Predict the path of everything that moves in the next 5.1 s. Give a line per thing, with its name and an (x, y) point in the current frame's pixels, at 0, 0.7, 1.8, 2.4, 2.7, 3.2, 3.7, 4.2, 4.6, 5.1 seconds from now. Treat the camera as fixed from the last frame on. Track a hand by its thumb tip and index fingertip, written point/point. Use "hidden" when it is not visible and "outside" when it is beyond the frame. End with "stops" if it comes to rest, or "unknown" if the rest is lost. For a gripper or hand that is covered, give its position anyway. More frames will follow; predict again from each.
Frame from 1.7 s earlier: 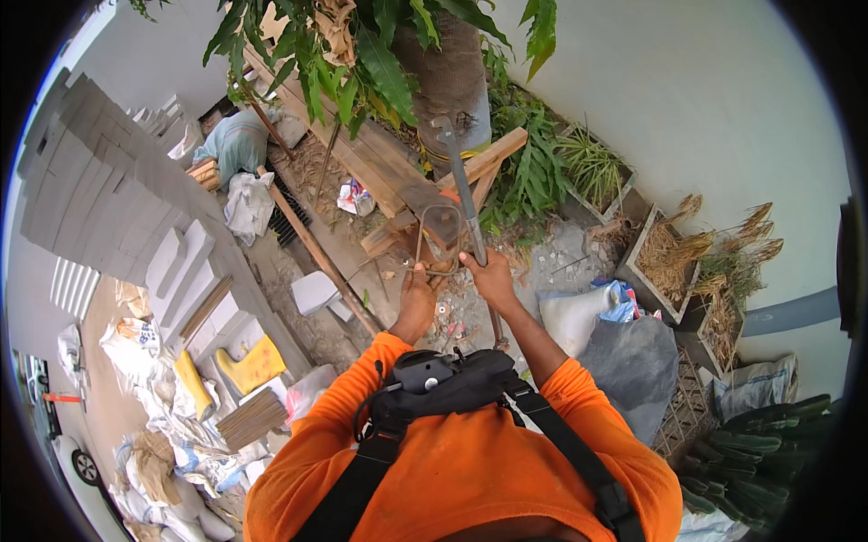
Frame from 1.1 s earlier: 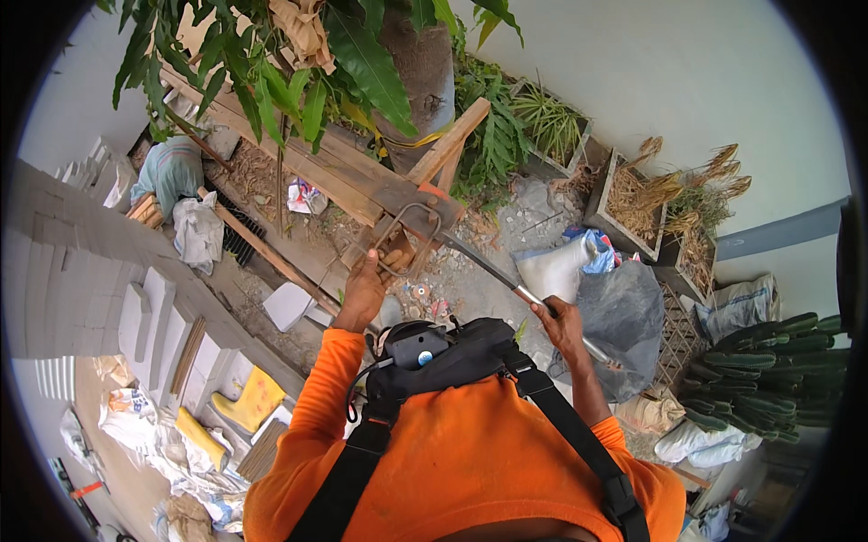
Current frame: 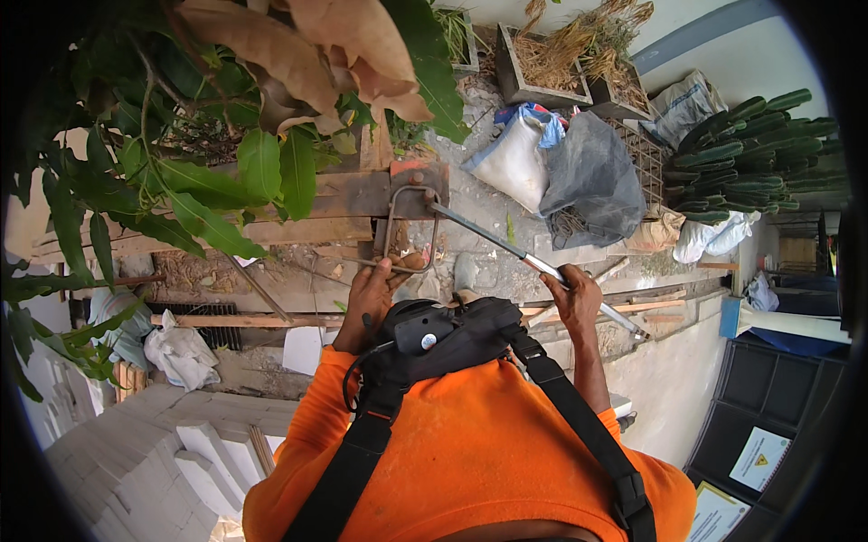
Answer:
long metal rebar bending wrench: (532, 262) (529, 195) (441, 162) (443, 169) (445, 164) (441, 165) (448, 162) (447, 167) (466, 156) (492, 123)
rectangular rebar stirrup: (411, 229) (443, 200) (409, 227) (417, 222) (413, 224) (413, 224) (415, 224) (413, 224) (410, 225) (402, 227)
left hand: (385, 258)/(398, 258) (428, 254)/(440, 245) (393, 268)/(404, 258) (393, 266)/(422, 269) (386, 263)/(415, 266) (384, 266)/(412, 263) (387, 266)/(411, 267) (387, 268)/(412, 267) (385, 262)/(405, 263) (373, 262)/(394, 258)
right hand: (543, 275)/(562, 281) (521, 229)/(537, 228) (455, 198)/(467, 197) (454, 195)/(473, 194) (453, 193)/(470, 193) (450, 194)/(466, 194) (453, 196)/(467, 197) (451, 196)/(466, 196) (476, 166)/(483, 184) (506, 119)/(511, 112)

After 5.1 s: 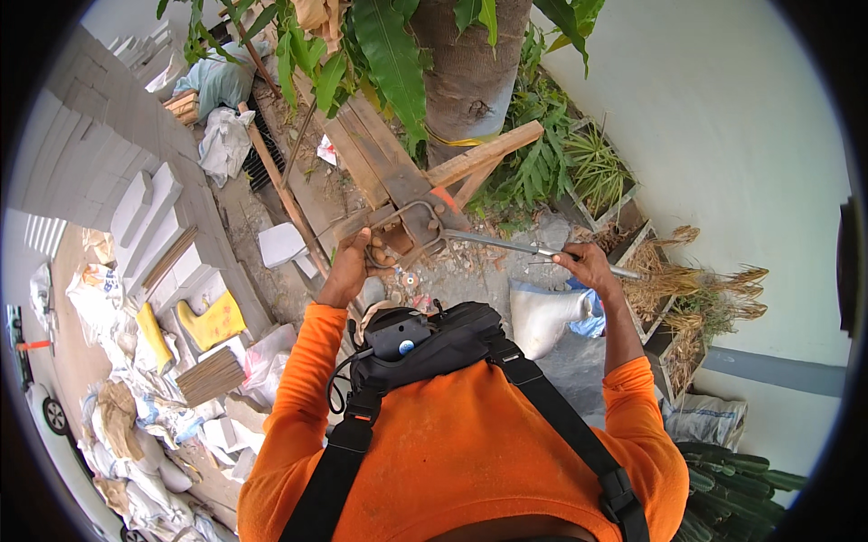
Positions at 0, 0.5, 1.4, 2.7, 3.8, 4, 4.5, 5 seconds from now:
long metal rebar bending wrench: (542, 252) (544, 223) (546, 226) (533, 287) (451, 351) (436, 346) (429, 351) (427, 259)
rectangular rebar stirrup: (406, 234) (403, 231) (402, 230) (404, 231) (423, 236) (422, 233) (420, 237) (413, 227)
left hand: (364, 228)/(378, 244) (365, 225)/(378, 238) (363, 225)/(378, 237) (367, 221)/(385, 235) (397, 226)/(414, 246) (396, 223)/(414, 242) (396, 233)/(409, 252) (390, 223)/(409, 233)
right hand: (552, 258)/(565, 262) (553, 230)/(565, 221) (555, 234)/(569, 223) (536, 297)/(556, 306) (437, 356)/(451, 385) (422, 352)/(432, 381) (415, 362)/(428, 375) (425, 251)/(432, 248)

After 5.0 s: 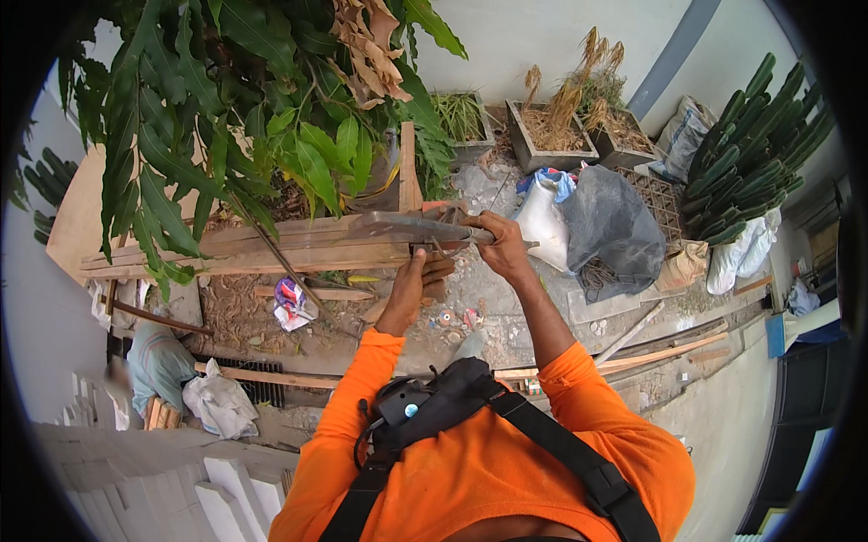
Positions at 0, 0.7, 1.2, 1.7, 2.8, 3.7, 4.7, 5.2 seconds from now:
long metal rebar bending wrench: (477, 236) (488, 209) (546, 268) (548, 248) (564, 236) (570, 355) (638, 278) (596, 268)
rectangular rebar stirrup: (441, 241) (447, 248) (446, 250) (445, 251) (446, 247) (546, 378) hidden hidden
thin rusty rebar rod: (277, 253) (277, 253) (277, 253) (277, 253) (277, 253) (277, 253) (277, 253) (294, 267)
left hand: (429, 254)/(441, 250) (446, 273)/(466, 271) (459, 275)/(465, 271) (456, 278)/(462, 272) (443, 267)/(462, 264) (413, 354)/(418, 356) (275, 328)/(279, 324) (294, 285)/(298, 285)
right hand: (470, 234)/(472, 228) (492, 229)/(502, 248) (552, 281)/(564, 284) (556, 259)/(569, 257) (568, 252)/(580, 260) (560, 369)/(562, 374) (629, 291)/(626, 297) (543, 295)/(543, 298)

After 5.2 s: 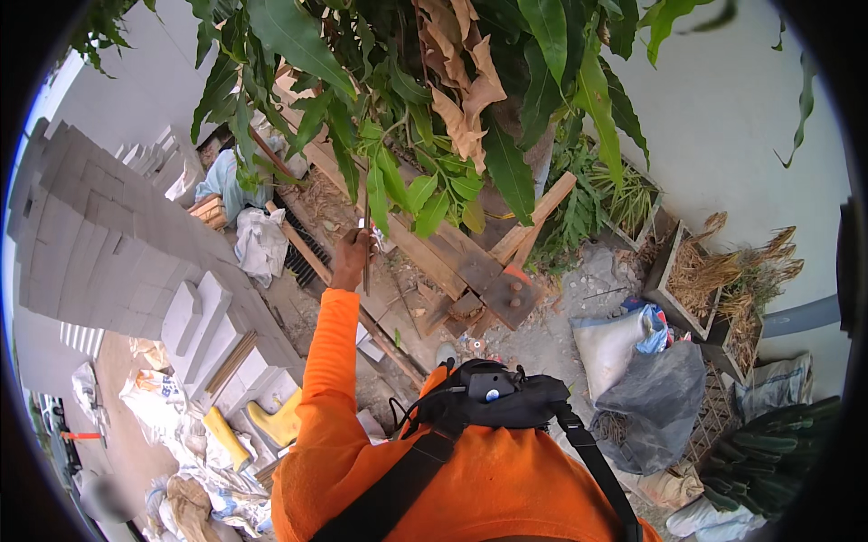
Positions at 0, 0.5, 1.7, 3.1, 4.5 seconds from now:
long metal rebar bending wrench: (605, 429) (582, 383) hidden (590, 256) (607, 285)
thin rusty rebar rod: (366, 224) (312, 185) (584, 384) (563, 354) (556, 385)
left hand: (366, 230)/(371, 231) (329, 233)/(333, 230) (577, 368)/(581, 367) (574, 365)/(577, 359) (562, 398)/(570, 408)
right hand: (549, 407)/(547, 409) (563, 405)/(564, 407) (609, 417)/(612, 416) (604, 262)/(606, 244) (618, 296)/(630, 281)

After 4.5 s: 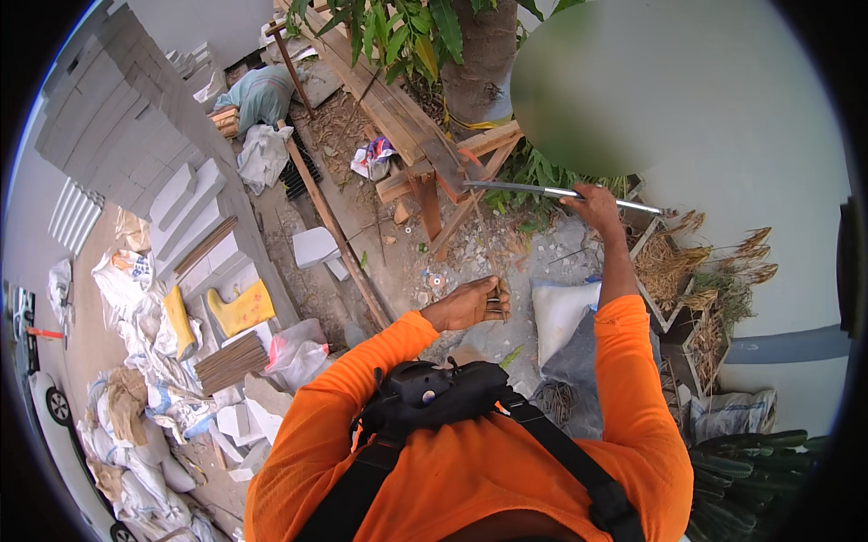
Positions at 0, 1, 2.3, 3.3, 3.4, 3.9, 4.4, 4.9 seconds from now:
long metal rebar bending wrench: (555, 192) (500, 274) (528, 264) (533, 270) (533, 275) (538, 276) (538, 274) (552, 225)
thin rusty rebar rod: (483, 228) (421, 200) (504, 263) (476, 202) (476, 205) (477, 205) (478, 207) (472, 201)
left hand: (495, 277)/(502, 290) (388, 237)/(382, 249) (505, 259)/(509, 262) (414, 185)/(401, 196) (414, 185)/(399, 199) (416, 185)/(404, 198) (416, 187)/(403, 206) (413, 178)/(399, 203)
right hand: (563, 202)/(578, 196) (498, 288)/(513, 301) (502, 274)/(501, 275) (520, 285)/(520, 293) (520, 290)/(520, 298) (516, 284)/(516, 297) (523, 282)/(523, 300) (557, 231)/(565, 242)

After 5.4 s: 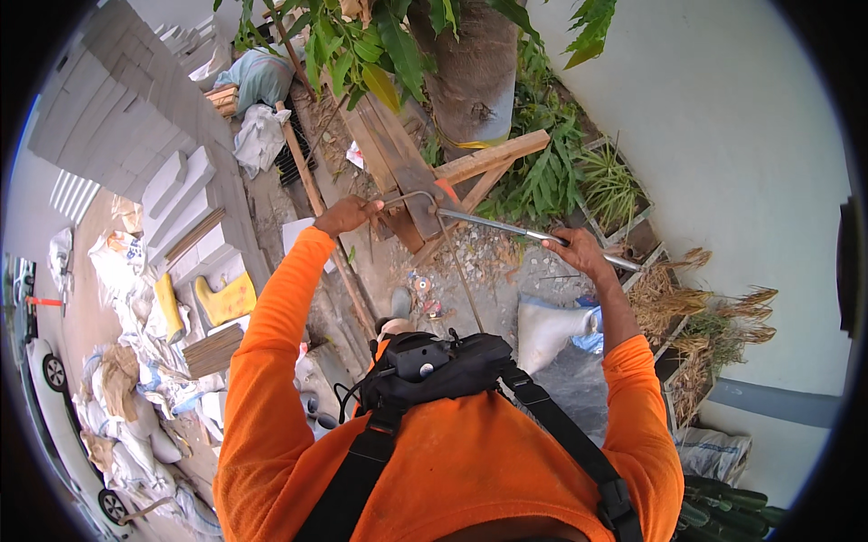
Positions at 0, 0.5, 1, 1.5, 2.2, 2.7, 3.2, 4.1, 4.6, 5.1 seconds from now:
long metal rebar bending wrench: (537, 236) (535, 210) (537, 225) (540, 228) (475, 316) (479, 320) (449, 318) (430, 178) (407, 89) (532, 73)
thin rusty rebar rod: (449, 244) (447, 234) (447, 230) (450, 230) (446, 212) (448, 207) (444, 205) (436, 221) (430, 204) (443, 209)
left hand: (384, 203)/(371, 225) (382, 198)/(372, 220) (383, 196)/(372, 216) (383, 196)/(372, 214) (399, 197)/(385, 217) (405, 199)/(391, 221) (401, 198)/(387, 220) (392, 232)/(403, 227) (389, 186)/(409, 207) (437, 159)/(450, 172)
right hand: (543, 245)/(555, 242) (544, 216)/(554, 207) (547, 233)/(561, 225) (597, 243)/(619, 243) (481, 396)/(495, 423) (476, 407)/(489, 430) (431, 405)/(441, 429) (440, 299)/(465, 267) (444, 206)/(460, 201) (474, 167)/(488, 161)

